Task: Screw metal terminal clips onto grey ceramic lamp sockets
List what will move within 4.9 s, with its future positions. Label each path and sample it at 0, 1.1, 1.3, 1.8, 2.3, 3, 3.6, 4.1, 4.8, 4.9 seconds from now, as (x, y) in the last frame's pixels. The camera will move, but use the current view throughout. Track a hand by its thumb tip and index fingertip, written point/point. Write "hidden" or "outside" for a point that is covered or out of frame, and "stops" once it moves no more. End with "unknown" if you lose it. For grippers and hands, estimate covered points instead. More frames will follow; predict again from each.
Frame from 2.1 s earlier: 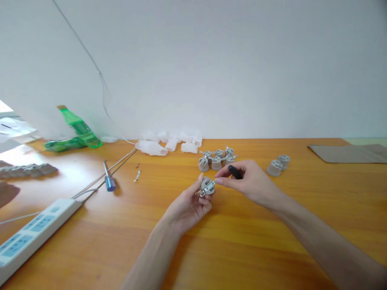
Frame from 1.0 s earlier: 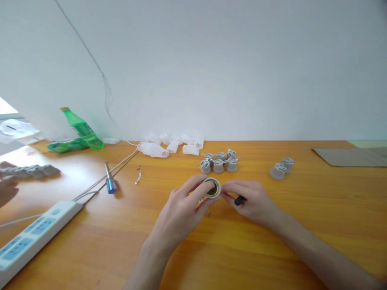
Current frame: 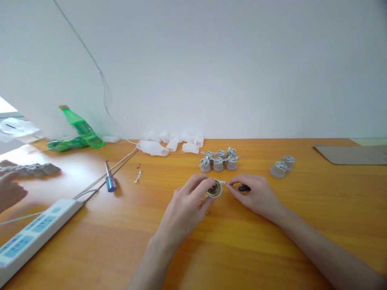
grey ceramic lamp socket: (214, 189) (214, 191) (215, 191) (215, 191) (215, 193) (214, 191) (203, 181) (209, 185) (214, 189) (214, 189)
black-handled screwdriver: (242, 188) (242, 189) (243, 188) (243, 189) (243, 189) (242, 188) (258, 173) (262, 174) (252, 178) (252, 178)
metal terminal clip: (223, 183) (224, 183) (224, 184) (223, 183) (224, 184) (223, 184) (228, 171) (221, 181) (219, 186) (219, 185)
left hand: (209, 194)/(216, 187) (213, 197)/(217, 190) (215, 198)/(217, 194) (212, 198)/(215, 192) (216, 200)/(217, 195) (218, 201)/(218, 199) (200, 172)/(205, 179) (202, 174)/(207, 179) (209, 178)/(217, 184) (209, 179)/(215, 185)
right hand: (231, 187)/(229, 189) (230, 187)/(228, 190) (230, 187)/(228, 190) (231, 188)/(229, 190) (231, 188)/(229, 190) (231, 188)/(228, 190) (233, 172)/(234, 173) (226, 179)/(226, 180) (222, 183)/(222, 187) (222, 182)/(223, 186)

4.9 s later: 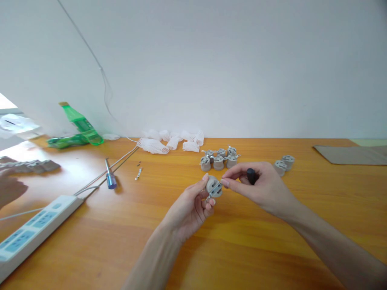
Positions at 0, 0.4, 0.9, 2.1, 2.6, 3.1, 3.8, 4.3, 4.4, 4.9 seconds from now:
grey ceramic lamp socket: (213, 187) (212, 187) (197, 181) (220, 191) (223, 193) (221, 193) (223, 194) (218, 190) (215, 187) (211, 186)
black-handled screwdriver: (252, 176) (249, 177) (219, 210) (275, 164) (280, 166) (266, 171) (246, 182) (254, 174) (255, 176) (247, 174)
metal terminal clip: (218, 184) (217, 184) (203, 176) (228, 186) (231, 188) (229, 188) (230, 190) (226, 185) (223, 181) (218, 180)
left hand: (208, 178)/(215, 183) (206, 178)/(212, 182) (189, 176)/(194, 178) (214, 183)/(220, 186) (216, 184)/(222, 188) (214, 184)/(222, 187) (216, 184)/(223, 188) (211, 182)/(218, 186) (206, 180)/(214, 183) (204, 179)/(212, 182)
right hand: (222, 180)/(222, 184) (221, 180)/(221, 180) (217, 211)/(209, 210) (249, 170)/(247, 170) (245, 178)/(242, 174) (239, 182)/(237, 182) (232, 191)/(230, 190) (241, 165)/(238, 175) (243, 165)/(244, 178) (243, 171)/(239, 175)

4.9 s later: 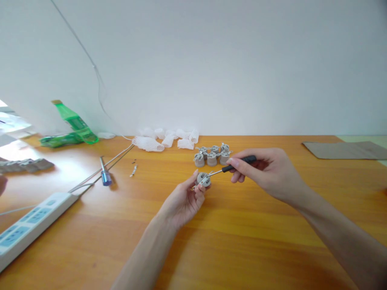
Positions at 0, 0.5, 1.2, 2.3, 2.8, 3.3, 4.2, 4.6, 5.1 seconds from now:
grey ceramic lamp socket: (203, 180) (203, 180) (209, 180) (217, 186) stops
black-handled screwdriver: (233, 167) (232, 174) (245, 189) (253, 190) stops
metal terminal clip: (209, 175) (210, 174) (220, 178) (228, 184) stops
left hand: (196, 175)/(204, 177) (195, 175)/(203, 176) (213, 174)/(215, 181) (221, 181)/(221, 188) (224, 183)/(222, 189) (223, 183)/(222, 189) stops
right hand: (229, 164)/(227, 168) (228, 180)/(223, 179) (243, 188)/(237, 184) (252, 187)/(250, 182) (252, 187)/(250, 181) (252, 187)/(249, 183) (252, 190)/(249, 183) stops

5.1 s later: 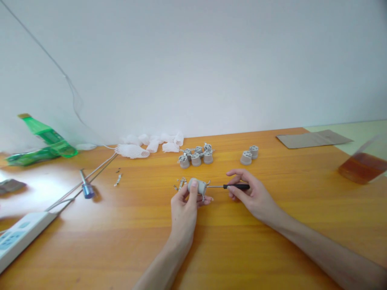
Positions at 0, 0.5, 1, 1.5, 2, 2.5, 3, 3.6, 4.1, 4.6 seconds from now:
grey ceramic lamp socket: (197, 186) (197, 188) (197, 187) (197, 186) (201, 173) (202, 175) (201, 173) (203, 175) stops
black-handled screwdriver: (230, 187) (230, 188) (230, 188) (230, 187) (229, 173) (231, 175) (231, 174) (232, 176) stops
metal terminal clip: (208, 183) (208, 184) (207, 184) (208, 183) (210, 171) (211, 172) (211, 171) (212, 173) stops
left hand: (199, 181)/(203, 189) (200, 183)/(203, 189) (199, 182)/(203, 189) (200, 182)/(204, 189) (203, 167)/(206, 175) (204, 171)/(207, 178) (203, 169)/(206, 176) (205, 170)/(208, 177) stops
right hand: (228, 186)/(227, 177) (228, 188)/(227, 177) (229, 188)/(227, 178) (228, 187)/(227, 176) (227, 173)/(227, 164) (230, 173)/(228, 166) stops

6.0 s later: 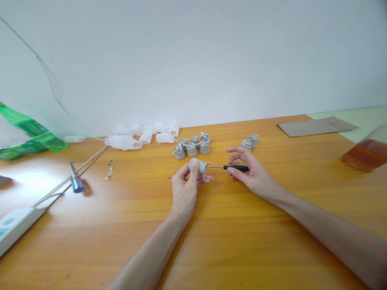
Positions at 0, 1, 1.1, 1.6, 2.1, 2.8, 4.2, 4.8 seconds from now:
right hand: (229, 167)/(227, 154) (230, 165)/(227, 162) (230, 164)/(225, 162) (230, 166)/(227, 159) (227, 172)/(223, 166) (224, 172)/(218, 168) (222, 175)/(216, 169) (225, 173)/(230, 168)

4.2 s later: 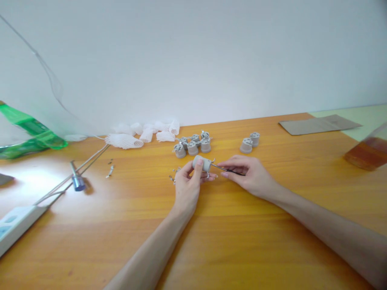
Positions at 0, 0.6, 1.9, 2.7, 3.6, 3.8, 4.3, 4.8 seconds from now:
right hand: (223, 174)/(217, 168) (226, 172)/(231, 166) (230, 163)/(234, 162) (230, 162)/(226, 165) (231, 169)/(228, 162) (232, 167)/(232, 163) (227, 173)/(220, 168) (227, 169)/(220, 170)

